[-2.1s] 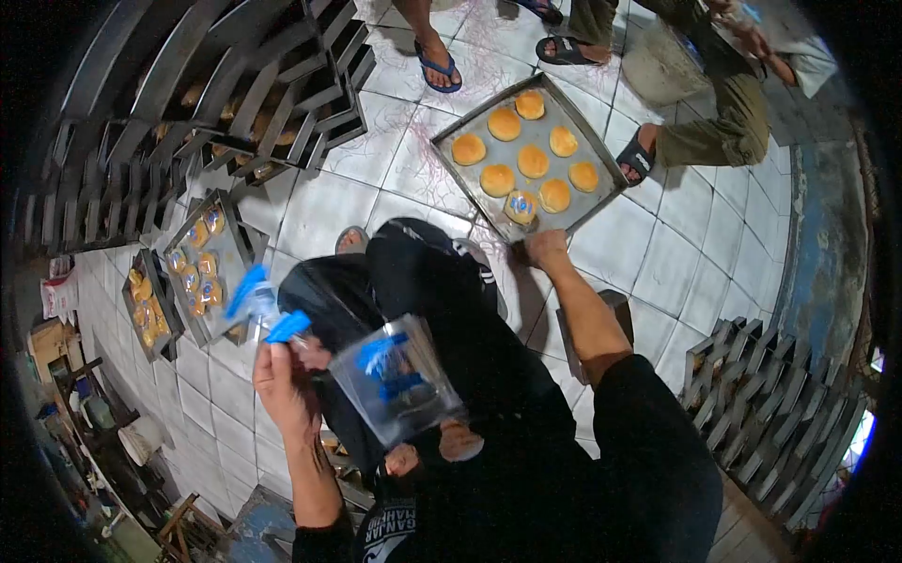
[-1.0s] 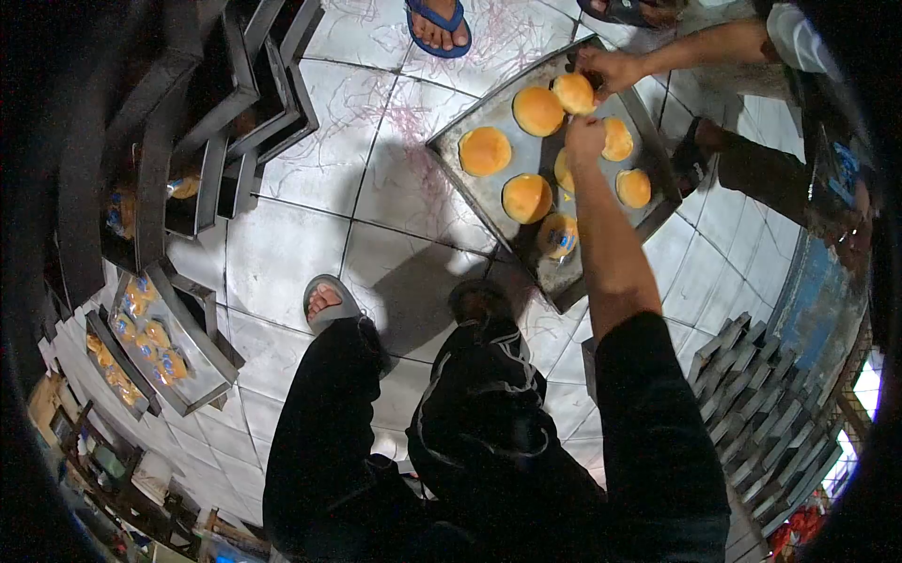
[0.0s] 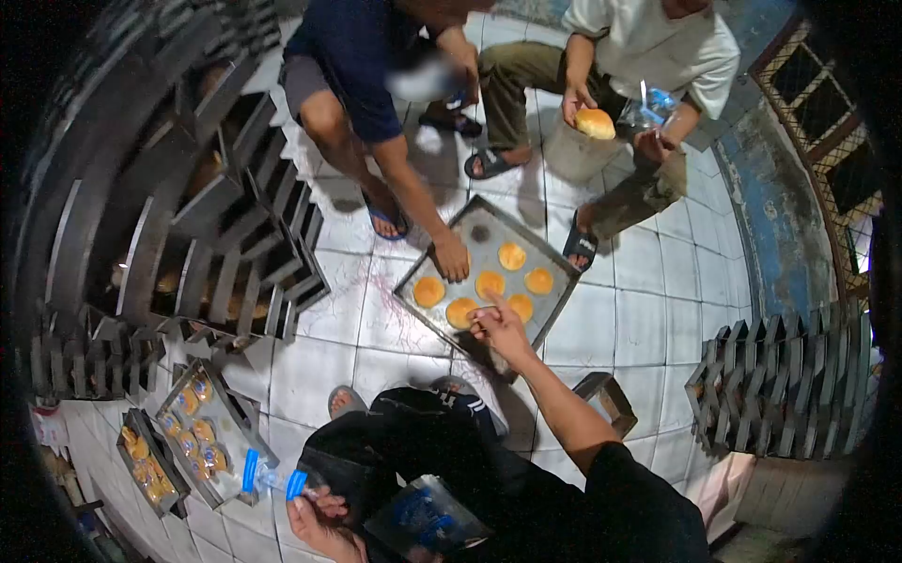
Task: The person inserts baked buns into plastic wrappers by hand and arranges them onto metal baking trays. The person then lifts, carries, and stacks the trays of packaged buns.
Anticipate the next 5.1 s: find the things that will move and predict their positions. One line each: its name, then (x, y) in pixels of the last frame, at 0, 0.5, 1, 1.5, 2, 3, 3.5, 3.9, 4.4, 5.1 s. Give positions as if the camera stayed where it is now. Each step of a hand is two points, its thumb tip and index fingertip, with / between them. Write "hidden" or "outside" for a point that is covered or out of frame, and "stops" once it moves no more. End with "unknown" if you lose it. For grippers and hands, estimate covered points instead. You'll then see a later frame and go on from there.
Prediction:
clear plastic wrapper with blue print: (273, 479) (280, 484) (284, 478) (285, 479) (278, 530) (273, 507) (274, 455) (289, 464) (274, 478) (269, 482)
golden round bun: (595, 124) (595, 124) (595, 124) (612, 170) (382, 443) (128, 438) stops
shiny metal baking tray: (209, 436) (209, 436) (209, 436) (209, 436) (209, 436) (209, 436) (212, 439) (219, 439) (228, 444) (228, 444)
left hand: (295, 496)/(309, 492) (304, 502)/(316, 494) (307, 500)/(319, 493) (309, 500)/(320, 492) (306, 559)/(317, 540) (284, 518)/(292, 509) (272, 465)/(273, 466) (289, 478)/(288, 477) (282, 492)/(289, 487) (278, 498)/(288, 489)
right hand: (481, 314)/(487, 291) (628, 151)/(642, 145) (636, 149)/(631, 145) (642, 169)/(619, 159) (386, 465)/(357, 433) (404, 485)/(393, 461) (378, 473)/(371, 439) (376, 460)/(370, 432) (461, 312)/(459, 318) (464, 355)/(463, 357)

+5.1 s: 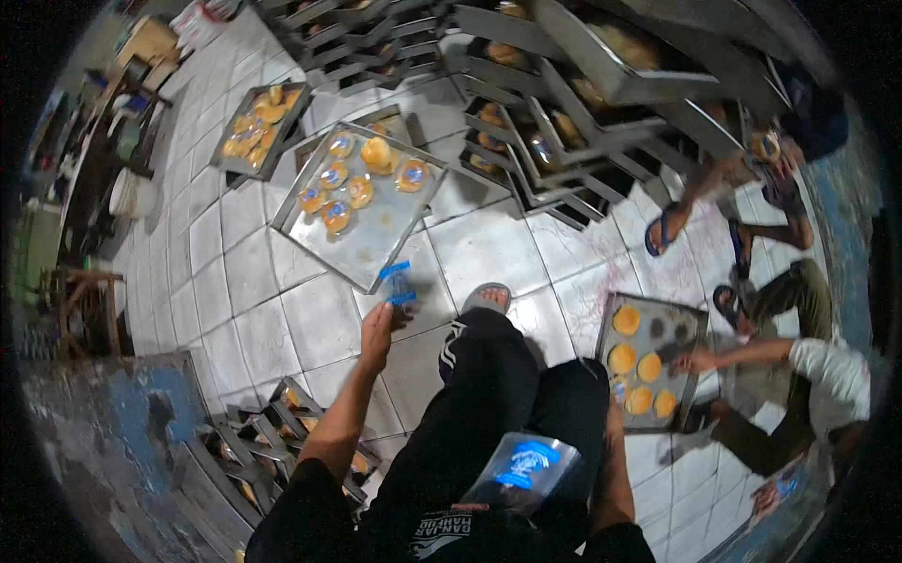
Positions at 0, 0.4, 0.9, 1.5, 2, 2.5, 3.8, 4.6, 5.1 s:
clear plastic wrapper with blue print: (397, 284) (409, 201) (426, 182) (571, 274) (571, 303) (495, 332) (541, 327) (500, 394) (471, 396)
golden round bun: (626, 320) (626, 320) (626, 320) (626, 320) (626, 320) (624, 317) (624, 484) (508, 445) (510, 447)
bun in blue-printed wrapper: (411, 176) (411, 176) (411, 176) (602, 273) (663, 336) stops
left hand: (389, 304)/(402, 307) (400, 198)/(408, 203) (416, 196)/(416, 195) (535, 290)/(540, 282) (555, 326)/(545, 343) (507, 340)/(493, 324) (525, 338)/(530, 347) (486, 424)/(529, 425) (487, 426)/(534, 433)
right hand: (612, 389)/(602, 386) (601, 447)/(599, 448) (604, 448)/(602, 450) (643, 343)/(623, 324) (683, 367)/(671, 360) (639, 311)/(644, 311) (620, 533)/(640, 494) (526, 499)/(514, 509) (518, 496)/(507, 505)

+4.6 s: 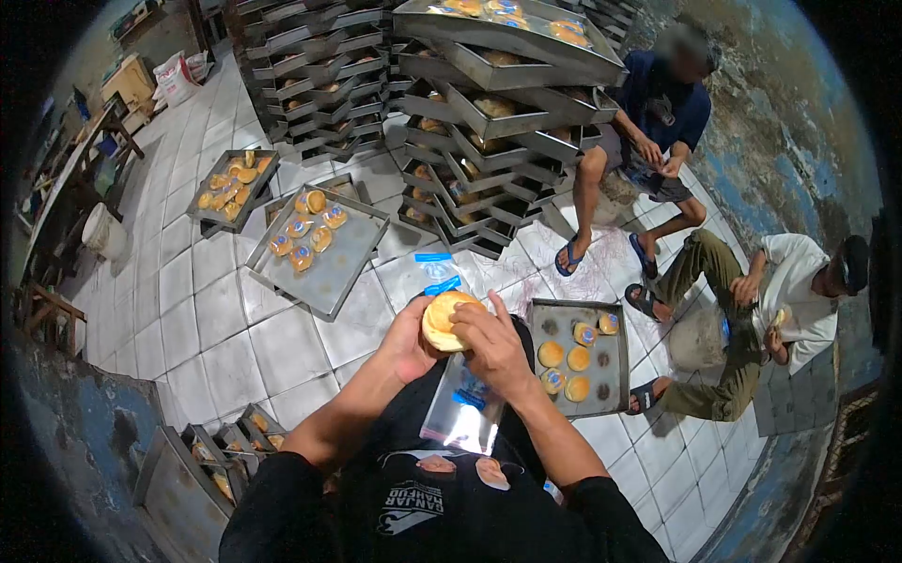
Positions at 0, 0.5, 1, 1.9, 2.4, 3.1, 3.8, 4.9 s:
clear plastic wrapper with blue print: (437, 273) (428, 268) (425, 276) (395, 258) (445, 261) (423, 280) (430, 284) (446, 337)
golden round bun: (450, 321) (455, 319) (442, 324) (467, 342) (469, 324) (424, 283) (429, 289) (446, 336)
left hand: (432, 297)/(459, 298) (432, 290)/(461, 292) (420, 306)/(449, 303) (394, 291)/(405, 289) (425, 284)/(452, 291) (427, 281)/(455, 276) (395, 268)/(427, 265) (404, 322)/(408, 335)
right hand: (470, 344)/(459, 331) (463, 345)/(455, 334) (445, 347)/(439, 319) (494, 340)/(467, 324) (474, 345)/(469, 330) (449, 322)/(449, 299) (423, 391)/(446, 382) (463, 353)/(465, 363)

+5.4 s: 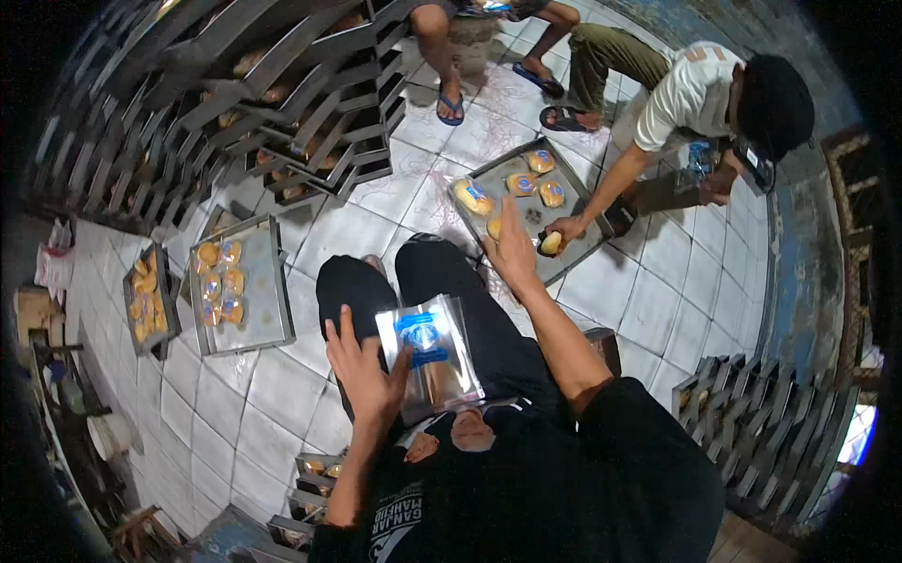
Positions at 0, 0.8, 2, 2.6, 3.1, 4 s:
stack of clear plastic wrappers: (428, 355) (618, 322) hidden hidden hidden hidden
bun in blue-printed wrapper: (233, 311) (233, 311) (233, 311) (233, 311) (233, 311) (255, 309)
left hand: (398, 347)/(379, 348) (470, 293)/(460, 257) (275, 396)/(260, 387) (254, 452)/(246, 447) (241, 429)/(233, 427) (239, 424)/(233, 422)
right hand: (481, 233)/(500, 200) (636, 338)/(633, 334) (498, 274)/(498, 274) (333, 298)/(333, 293) (292, 294)/(290, 285) (255, 316)/(242, 294)

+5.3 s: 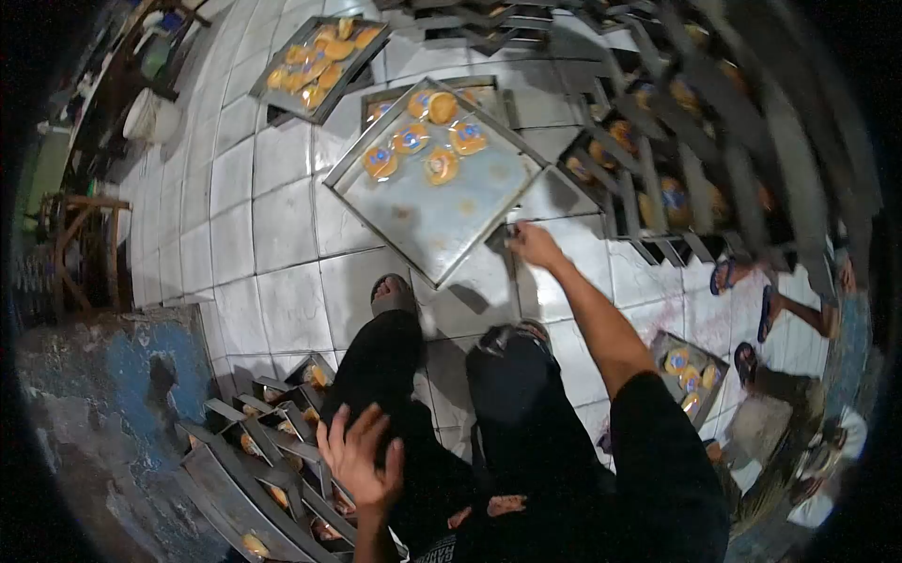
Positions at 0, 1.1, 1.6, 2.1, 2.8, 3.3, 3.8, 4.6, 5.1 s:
bun in blue-printed wrapper: (468, 137) (550, 325) (648, 450) (586, 445) (583, 436) (646, 412) (659, 393) stops
left hand: (395, 440)/(385, 424) (418, 452)/(408, 433) (442, 474)/(425, 451) (428, 471)/(412, 449) (429, 479)/(414, 457) stops
right hand: (510, 246)/(515, 235) (563, 342)/(576, 318) (649, 465)/(666, 460) (596, 467)/(609, 457) (597, 465)/(615, 447) (643, 446)/(658, 441) (587, 460)/(595, 448) (590, 448)/(600, 434) (590, 449)/(598, 438)

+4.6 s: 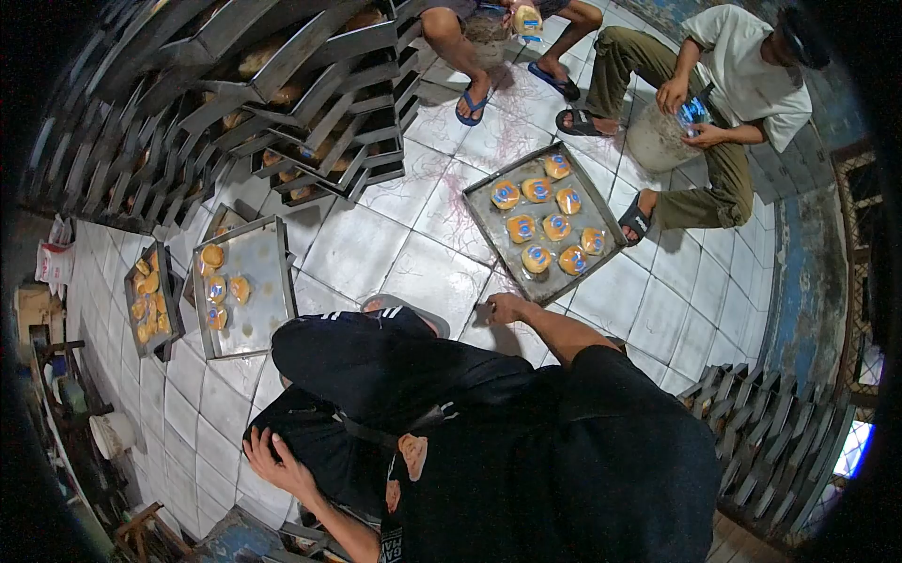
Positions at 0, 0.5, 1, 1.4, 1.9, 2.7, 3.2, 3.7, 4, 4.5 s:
golden round bun: (211, 255) (211, 255) (211, 255) (211, 255) (211, 255) (211, 255) (211, 255) (218, 260) (206, 285) (162, 357)
bun in blue-printed wrapper: (521, 228) (521, 228) (521, 228) (508, 235) (510, 240) (258, 249) stops
left hand: (274, 437)/(267, 433) (273, 439)/(264, 433) (270, 465)/(258, 464) (269, 467)/(259, 470) (265, 453)/(256, 450) (261, 451)/(253, 449) (251, 448)/(245, 444) (230, 445)/(234, 444) (208, 431)/(212, 429) (203, 437)/(204, 435)
right hand: (487, 326)/(490, 307) (489, 326)/(494, 311) (523, 233)/(532, 231) (513, 226)/(532, 226) (503, 222)/(518, 222) (279, 299)/(284, 300) (240, 283)/(240, 277) (209, 261)/(205, 259) (201, 290)/(201, 281) (153, 356)/(151, 347)

